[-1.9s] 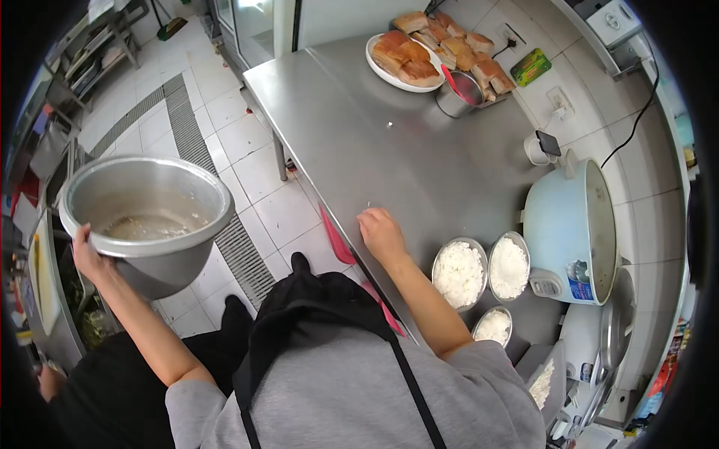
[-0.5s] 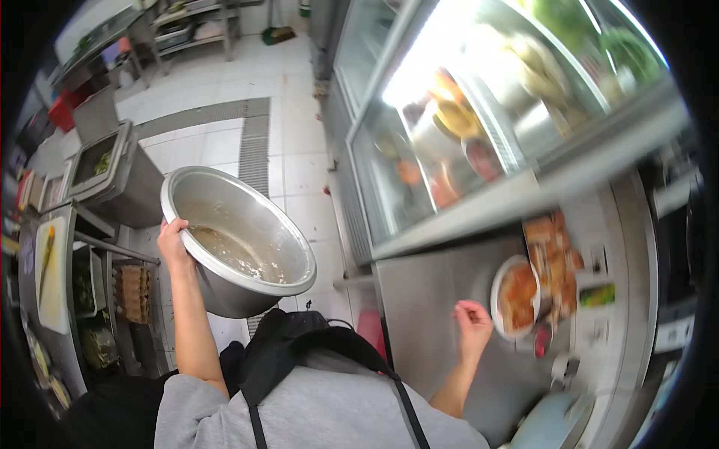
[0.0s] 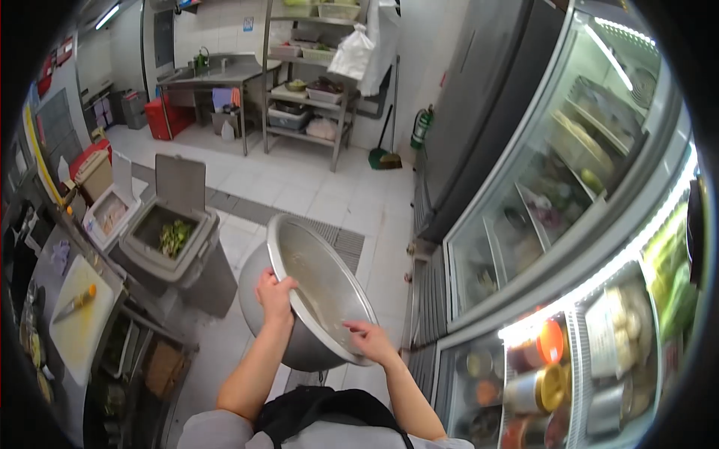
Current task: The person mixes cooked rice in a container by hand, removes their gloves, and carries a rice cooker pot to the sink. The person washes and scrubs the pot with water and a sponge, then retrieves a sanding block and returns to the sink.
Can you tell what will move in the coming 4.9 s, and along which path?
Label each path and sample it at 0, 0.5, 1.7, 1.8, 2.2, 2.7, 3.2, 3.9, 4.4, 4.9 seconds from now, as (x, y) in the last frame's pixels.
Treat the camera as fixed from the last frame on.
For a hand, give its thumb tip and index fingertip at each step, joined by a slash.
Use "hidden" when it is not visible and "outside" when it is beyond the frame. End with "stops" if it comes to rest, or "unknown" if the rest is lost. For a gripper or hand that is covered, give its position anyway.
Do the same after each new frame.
large metal rice cooker pot: (311, 294) (340, 163) (215, 82) (210, 78) (212, 64) (198, 64) (196, 62) (190, 73) (194, 89) (195, 90)
left hand: (292, 282)/(286, 272) (303, 130)/(305, 126) (194, 77)/(195, 77) (187, 80)/(187, 83) (194, 72)/(196, 76) (180, 70)/(181, 73) (184, 61)/(186, 63) (180, 66)/(181, 69) (182, 89)/(182, 91) (203, 64)/(205, 63)
right hand: (356, 333)/(353, 326) (393, 192)/(389, 196) (246, 71)/(244, 72) (237, 61)/(235, 62) (221, 48)/(226, 45) (214, 48)/(214, 49) (208, 46)/(209, 48) (198, 72)/(200, 74) (198, 86)/(201, 87) (200, 82)/(202, 81)

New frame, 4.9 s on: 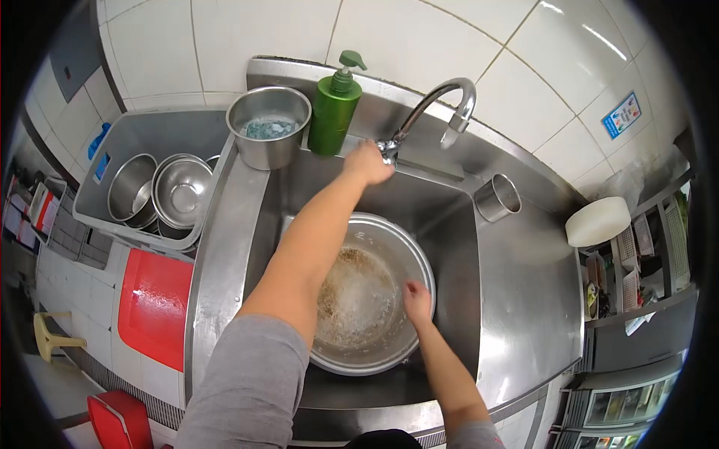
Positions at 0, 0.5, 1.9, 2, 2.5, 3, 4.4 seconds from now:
left hand: (380, 166)/(370, 141) (265, 124)/(273, 116) (407, 225)/(415, 209) (403, 224)/(405, 213) (291, 288)/(272, 277) (289, 289)/(274, 279) (284, 283)/(275, 278)
right hand: (405, 288)/(409, 280) (352, 231)/(355, 232) (413, 203)/(394, 203) (398, 209)/(385, 210) (378, 296)/(380, 286) (328, 282)/(327, 270) (375, 335)/(374, 326)

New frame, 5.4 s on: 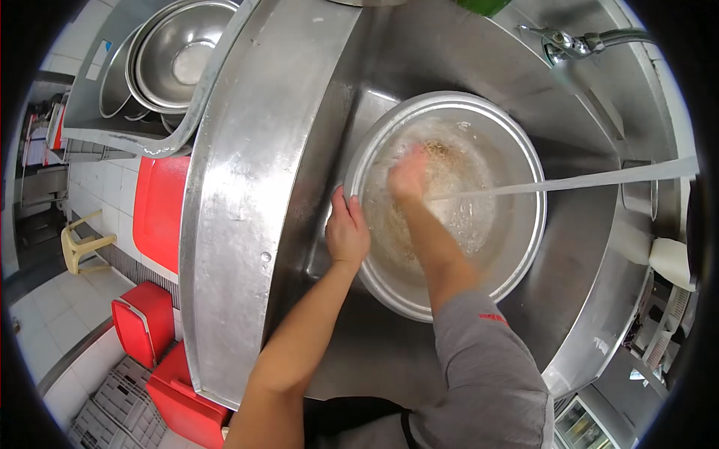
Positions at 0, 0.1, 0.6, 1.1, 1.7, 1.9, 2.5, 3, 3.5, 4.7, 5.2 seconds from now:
left hand: (354, 197)/(341, 185) (355, 201)/(341, 189) (354, 198)/(340, 187) (356, 201)/(342, 190) (353, 200)/(338, 188) (356, 202)/(341, 190) (355, 201)/(341, 190) (355, 201)/(340, 190) (354, 200)/(339, 188) (365, 201)/(341, 188) (417, 325)/(417, 336)
right hand: (398, 165)/(410, 151) (378, 216)/(377, 197) (402, 236)/(401, 214) (373, 183)/(383, 166) (448, 140)/(458, 149) (377, 178)/(383, 168) (434, 155)/(442, 146) (388, 151)/(388, 140) (372, 253)/(368, 247) (422, 162)/(440, 152) (409, 199)/(414, 191)

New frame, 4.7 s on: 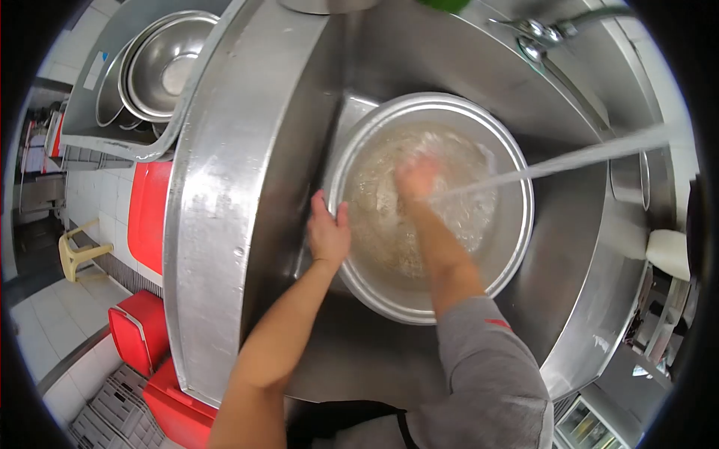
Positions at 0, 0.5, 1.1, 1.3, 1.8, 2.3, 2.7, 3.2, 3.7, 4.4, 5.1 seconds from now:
large metal rice cooker pot: (429, 209) (422, 214) (429, 219) (422, 225) (423, 223) (425, 223) (425, 224) (425, 225) (424, 224) (425, 226) (450, 223)
left hand: (345, 203)/(322, 191) (403, 327)/(404, 339) (337, 208)/(319, 212) (347, 275)/(327, 266) (336, 222)/(313, 208) (337, 221)/(314, 206) (338, 220)/(315, 206) (338, 221)/(314, 205) (336, 221)/(313, 205) (337, 220)/(315, 206) (334, 221)/(331, 228)
right hand: (405, 165)/(424, 155) (395, 202)/(400, 194) (364, 210)/(364, 196) (438, 237)/(448, 230) (345, 222)/(344, 210) (406, 164)/(415, 158) (370, 190)/(370, 178) (440, 200)/(443, 195) (399, 146)/(423, 145) (467, 155)/(454, 145) (569, 207)/(581, 180)

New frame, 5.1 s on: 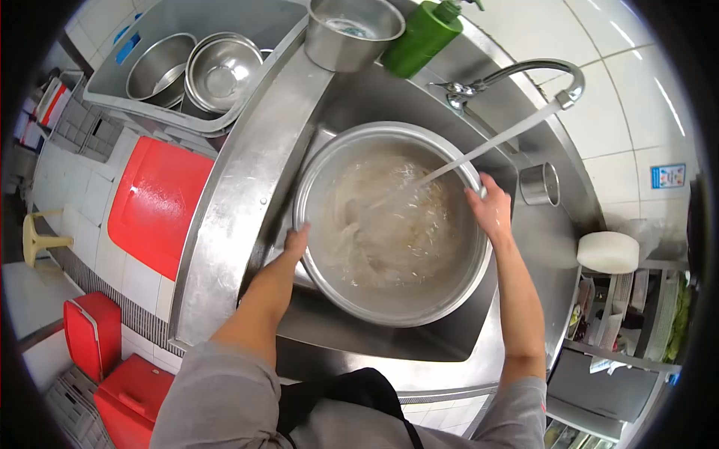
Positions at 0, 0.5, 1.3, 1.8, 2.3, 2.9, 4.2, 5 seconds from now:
large metal rice cooker pot: (392, 224) (432, 198) (414, 209) (376, 224) stops
blue-gray scrubbing sponge: (351, 28) (351, 28) (351, 28) (351, 28) (351, 28) (339, 19) (347, 264) (369, 229)
left hand: (303, 221)/(298, 229) (354, 208)/(363, 212) (325, 206)/(316, 210) (312, 205)/(300, 210) (335, 165)/(339, 170) (353, 216)/(347, 204) (313, 213)/(303, 190) (389, 177)/(395, 184)
right hand: (470, 190)/(478, 175) (508, 298)/(505, 274) (511, 215)/(529, 197) (407, 216)/(416, 204) (340, 165)/(338, 151) (353, 22)/(347, 15) (353, 276)/(353, 275) (360, 240)/(365, 225)

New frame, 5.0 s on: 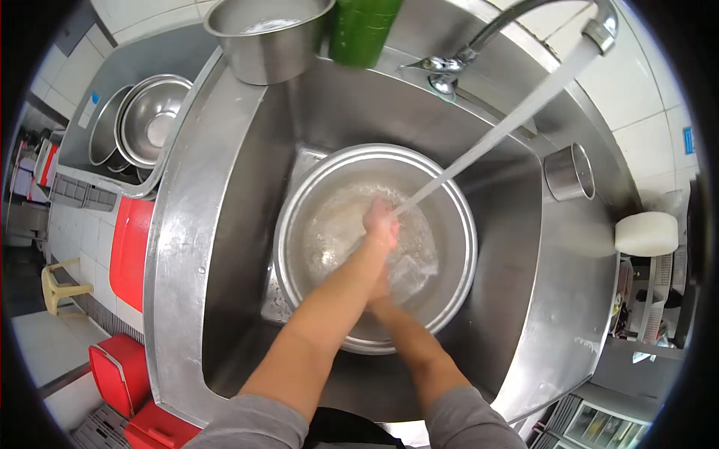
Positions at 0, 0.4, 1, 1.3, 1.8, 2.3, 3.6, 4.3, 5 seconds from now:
blue-gray scrubbing sponge: (372, 254) (382, 233) (362, 198) (354, 306) (328, 231) (319, 244) (338, 256) (334, 263) (396, 203)
left hand: (380, 195)/(389, 203) (433, 55)/(434, 64) (291, 238)/(278, 245) (287, 264)/(264, 254) (291, 238)/(274, 234) stops
right hand: (361, 272)/(365, 254) (375, 242)/(376, 227) (357, 206)/(367, 198) (362, 314)/(356, 310) (317, 252)/(315, 237) (315, 237)/(313, 222) (331, 265)/(330, 250) (325, 265)/(326, 249) (388, 216)/(394, 212)

